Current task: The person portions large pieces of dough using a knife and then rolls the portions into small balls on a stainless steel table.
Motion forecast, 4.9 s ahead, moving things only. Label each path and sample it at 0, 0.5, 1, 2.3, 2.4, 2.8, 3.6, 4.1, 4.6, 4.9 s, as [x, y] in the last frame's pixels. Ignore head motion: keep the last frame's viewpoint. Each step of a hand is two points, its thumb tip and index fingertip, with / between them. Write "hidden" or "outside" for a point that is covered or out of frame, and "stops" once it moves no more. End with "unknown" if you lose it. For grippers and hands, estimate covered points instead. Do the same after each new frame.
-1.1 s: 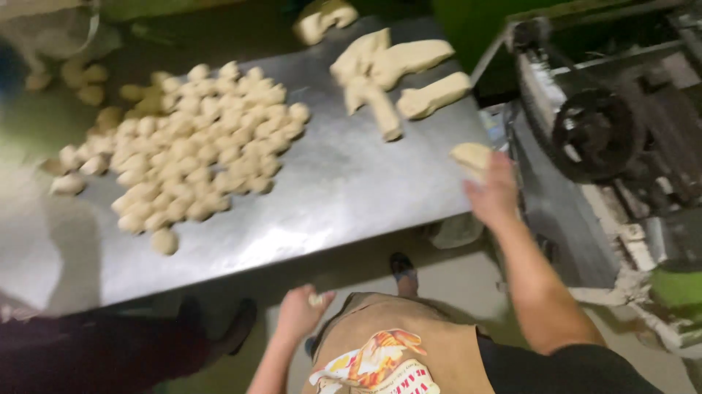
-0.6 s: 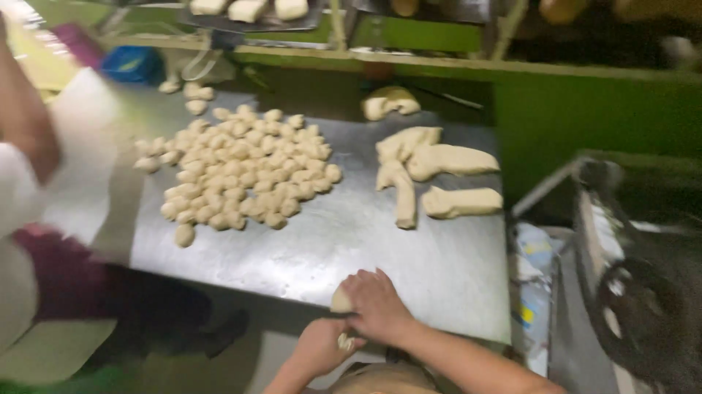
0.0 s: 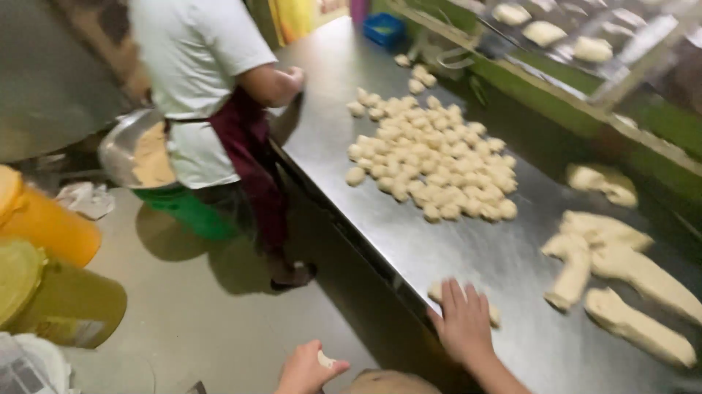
short dough piece: [463, 303] [466, 285] [458, 296] [367, 190] [367, 191] [360, 182] [363, 191] [332, 191] [351, 183] hidden
small dough scrap: [326, 359] [337, 328] [372, 333] hidden hidden hidden hidden hidden hidden hidden
left hand: [347, 364]/[318, 364] [339, 332]/[337, 323] [382, 346]/[396, 305] [380, 196]/[358, 190] [378, 211]/[365, 181] [375, 198]/[374, 197] [376, 206]/[366, 200] [335, 176]/[328, 178] [352, 195]/[349, 191] [339, 188]/[332, 191]
right hand: [429, 310]/[446, 282] [443, 266]/[468, 255] [471, 305]/[476, 294] [379, 192]/[371, 178] [371, 171]/[361, 153] [364, 175]/[367, 187] [370, 188]/[361, 180] [337, 183]/[335, 192] [346, 166]/[350, 183] [351, 196]/[361, 206]

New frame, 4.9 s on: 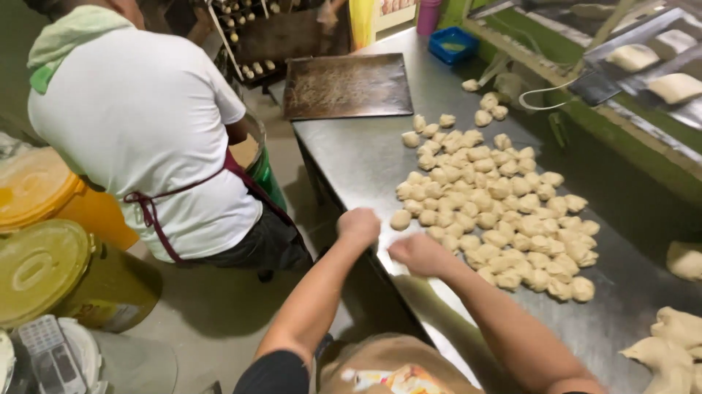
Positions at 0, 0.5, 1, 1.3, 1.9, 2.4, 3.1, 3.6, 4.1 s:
long dough log: outside outside outside outside [586, 371] [500, 357] [488, 371] [499, 313] [504, 344]
small dough scrap: hidden hidden hidden [375, 366] outside outside [468, 384] [480, 289] [509, 338]
left hand: [379, 227]/[370, 228] [342, 364]/[315, 384] [317, 361]/[324, 357] [391, 381]/[373, 382] outside outside/[542, 366] [480, 385]/[490, 353] [497, 291]/[490, 265] [525, 346]/[530, 326]
right hand: [391, 246]/[401, 257] [519, 315]/[509, 302] outside outside outside/[585, 385] [497, 364]/[498, 335] outside/[515, 372] [534, 310]/[565, 297] [566, 374]/[558, 369]

